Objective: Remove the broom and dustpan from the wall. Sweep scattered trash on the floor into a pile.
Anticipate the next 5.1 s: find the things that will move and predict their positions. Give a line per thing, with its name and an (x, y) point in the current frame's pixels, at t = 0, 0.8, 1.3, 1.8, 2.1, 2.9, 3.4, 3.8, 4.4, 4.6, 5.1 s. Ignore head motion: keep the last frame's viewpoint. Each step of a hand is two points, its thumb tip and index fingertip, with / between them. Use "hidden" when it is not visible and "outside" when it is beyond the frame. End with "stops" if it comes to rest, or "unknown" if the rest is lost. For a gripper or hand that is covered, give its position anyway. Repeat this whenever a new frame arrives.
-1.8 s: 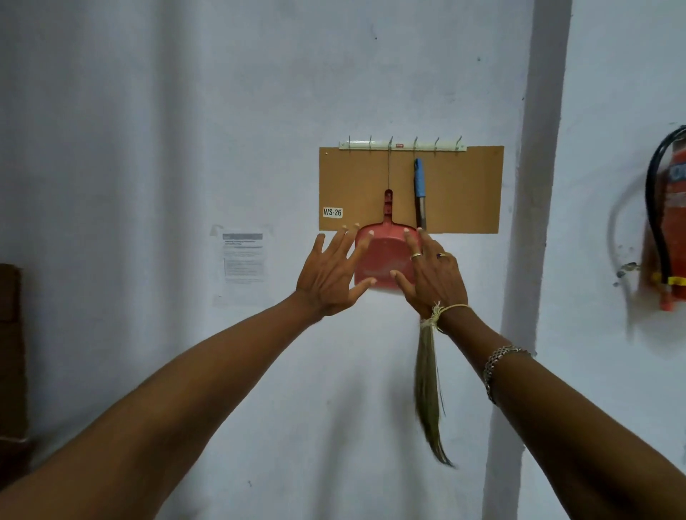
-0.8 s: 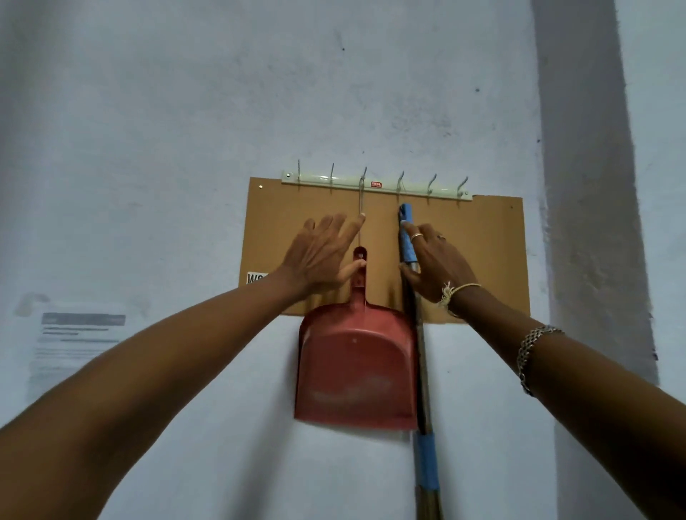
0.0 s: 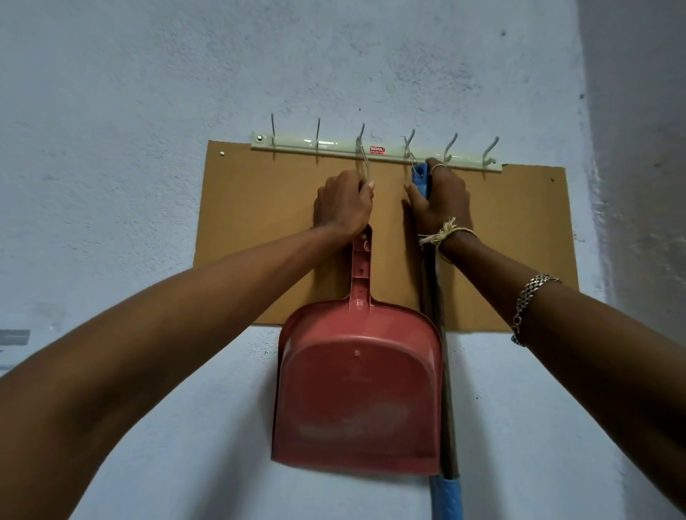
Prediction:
red plastic dustpan: (359, 375) (371, 339) (398, 423) outside hidden hidden hidden hidden hidden hidden hidden
grass broom with blue and grey handle: (446, 418) (468, 412) (460, 315) outside hidden hidden hidden hidden hidden hidden hidden
left hand: (369, 180)/(366, 194) (389, 120)/(391, 134) (393, 146)/(395, 161) outside outside unknown
right hand: (409, 184)/(419, 177) (426, 131)/(437, 119) (434, 138)/(444, 137) outside outside unknown

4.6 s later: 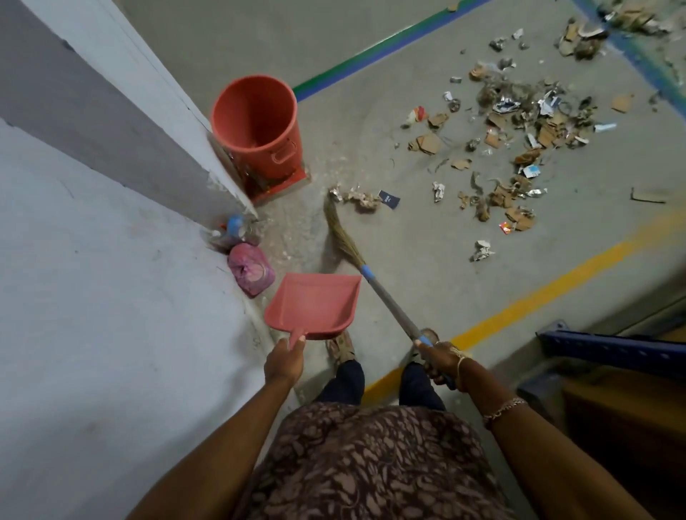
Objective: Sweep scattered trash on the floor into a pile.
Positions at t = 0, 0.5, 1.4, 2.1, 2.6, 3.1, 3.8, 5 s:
red plastic dustpan: (313, 306) (291, 278) (311, 253) (357, 230) (374, 216) (348, 187) (356, 164) (422, 190)
grass broom with blue and grey handle: (371, 279) (370, 292) (380, 253) (494, 213) (480, 198) (436, 196) (498, 141) (555, 209)
paper and cardboard scraps: (520, 129) (520, 129) (520, 129) (579, 102) (571, 90) (527, 71) (528, 60) (602, 79)
left hand: (299, 329)/(291, 347) (278, 322)/(266, 311) (292, 292)/(277, 286) (357, 255)/(316, 239) (367, 241)/(329, 210) (336, 211)/(304, 176) (340, 185)/(316, 150) (410, 214)/(375, 180)
right hand: (418, 343)/(427, 363) (440, 366)/(451, 376) (441, 314)/(449, 315) (515, 290)/(522, 295) (524, 287)/(536, 282) (473, 261)/(480, 263) (510, 240)/(523, 240) (607, 327)/(616, 305)

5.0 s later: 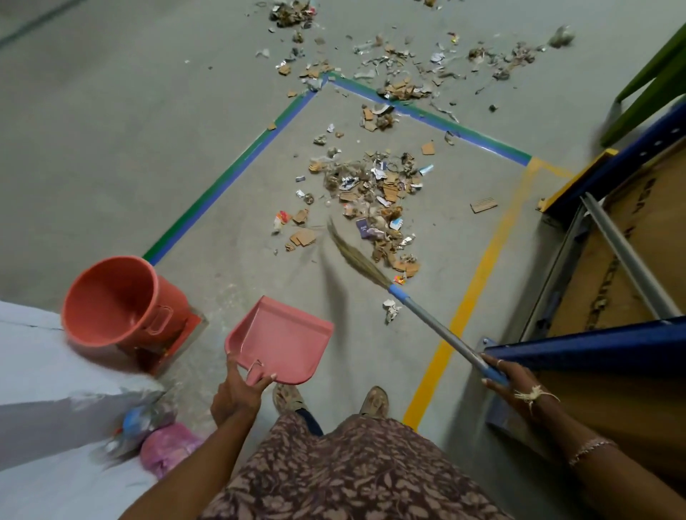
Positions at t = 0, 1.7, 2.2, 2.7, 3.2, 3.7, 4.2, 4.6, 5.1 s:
red plastic dustpan: (279, 342) (265, 324) (242, 312) (197, 306) (190, 275) (197, 238) (169, 231) (163, 229) (161, 224)
grass broom with blue and grey handle: (401, 295) (433, 312) (419, 255) (286, 267) (278, 246) (329, 189) (239, 195) (212, 209) (258, 188)
paper and cardboard scraps: (370, 198) (361, 193) (356, 192) (356, 187) (356, 187) (349, 168) (295, 155) stops
left hand: (276, 375)/(229, 356) (257, 353)/(221, 332) (232, 342)/(198, 320) (191, 336)/(151, 318) (185, 304)/(146, 292) (190, 270)/(160, 257) (148, 250)/(132, 242) (121, 245)/(117, 230) (131, 238)/(132, 239)
right hand: (487, 388)/(484, 359) (506, 363)/(507, 351) (455, 351)/(467, 332) (339, 328)/(347, 311) (325, 277)/(331, 272) (346, 251)/(361, 241) (262, 250)/(278, 242) (234, 243)/(249, 237) (261, 237)/(280, 230)

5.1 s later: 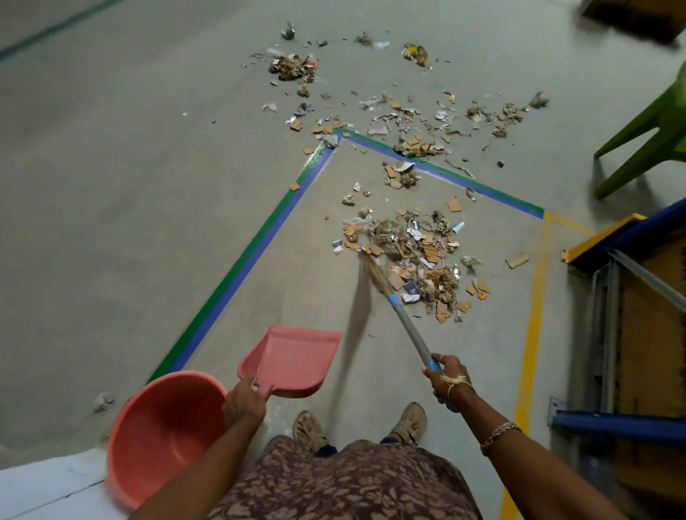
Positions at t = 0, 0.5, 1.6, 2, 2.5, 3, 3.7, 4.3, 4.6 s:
red plastic dustpan: (289, 362) (320, 335) (340, 267) (296, 253) (269, 232) (268, 235) (296, 254) (344, 288) (332, 299)
grass broom with blue and grey handle: (398, 306) (362, 284) (389, 244) (340, 270) (345, 227) (327, 210) (393, 252) (421, 289) (421, 305)
paper and cardboard scraps: (415, 257) (420, 252) (420, 252) (420, 252) (389, 199) (386, 195) (423, 216) (445, 226) (445, 226)
left hand: (262, 390)/(256, 386) (286, 363)/(265, 337) (312, 285)/(300, 286) (254, 278)/(252, 282) (224, 250)/(227, 251) (252, 248)/(226, 230) (276, 278)/(249, 252) (330, 299)/(296, 276) (321, 312)/(292, 286)
right hand: (425, 371)/(436, 356) (411, 352)/(414, 336) (431, 320)/(432, 307) (358, 292)/(361, 283) (352, 281)/(364, 276) (357, 281)/(364, 271) (407, 307)/(415, 312) (478, 361)/(481, 355) (478, 359)/(482, 354)

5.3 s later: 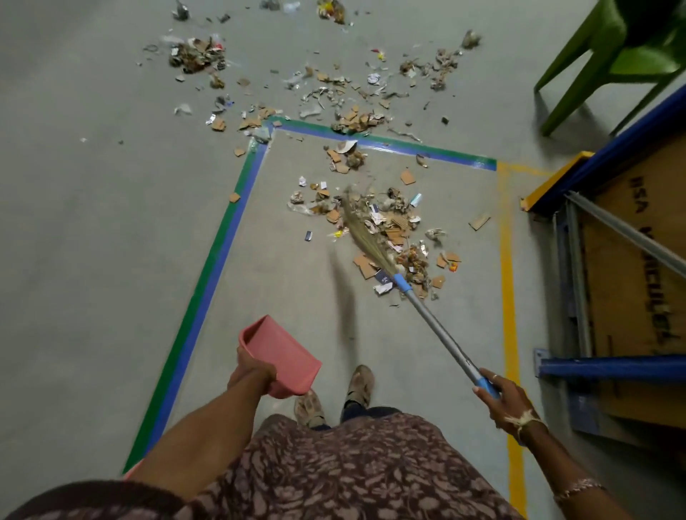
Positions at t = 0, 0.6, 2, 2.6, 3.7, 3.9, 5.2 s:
red plastic dustpan: (281, 356) (317, 354) (306, 304) (272, 282) (193, 240) (166, 230) (76, 148)
grass broom with blue and grey handle: (404, 287) (467, 349) (480, 295) (382, 226) (302, 236) (289, 225) (205, 156)
paper and cardboard scraps: (386, 234) (403, 246) (416, 228) (391, 204) (348, 191) (327, 184) (277, 147)
left hand: (268, 381)/(237, 345) (296, 386)/(280, 361) (305, 334)/(296, 350) (271, 317)/(218, 300) (182, 263)/(140, 243) (145, 259)/(110, 234) (47, 167)/(30, 147)
right hand: (477, 391)/(480, 375) (534, 428)/(539, 413) (500, 381)/(505, 378) (425, 307)/(430, 300) (330, 283)/(339, 287) (295, 285)/(305, 292) (191, 200)/(191, 207)

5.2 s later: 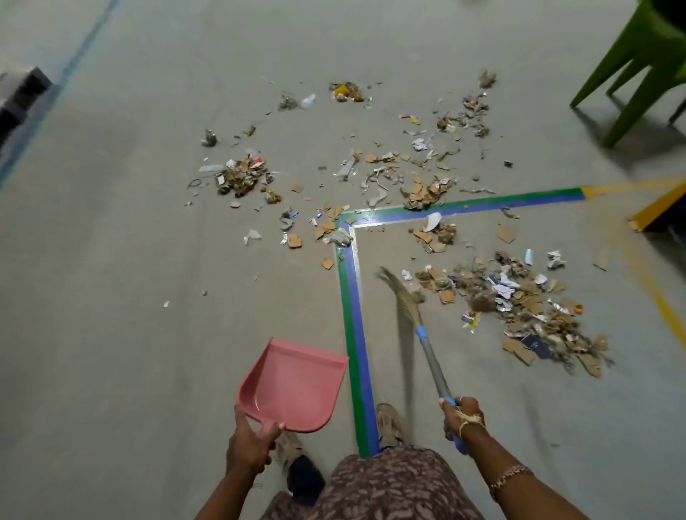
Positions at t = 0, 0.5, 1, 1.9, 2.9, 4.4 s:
red plastic dustpan: (292, 386) (260, 342) (242, 298) (213, 277) (76, 327) (78, 364)
grass broom with blue and grey handle: (422, 337) (421, 318) (324, 284) (377, 251) (120, 289) (139, 333)
paper and cardboard scraps: (514, 306) (495, 303) (483, 274) (441, 256) (456, 288) (456, 288)
left hand: (282, 433)/(244, 407) (236, 377)/(211, 342) (223, 329)/(196, 300) (195, 301)/(167, 275) (59, 353)/(20, 341) (60, 399)/(12, 383)
right hand: (442, 405)/(448, 415) (408, 409)/(406, 419) (346, 346)/(354, 352) (352, 322)/(355, 334) (160, 312)/(178, 309) (173, 371)/(187, 373)

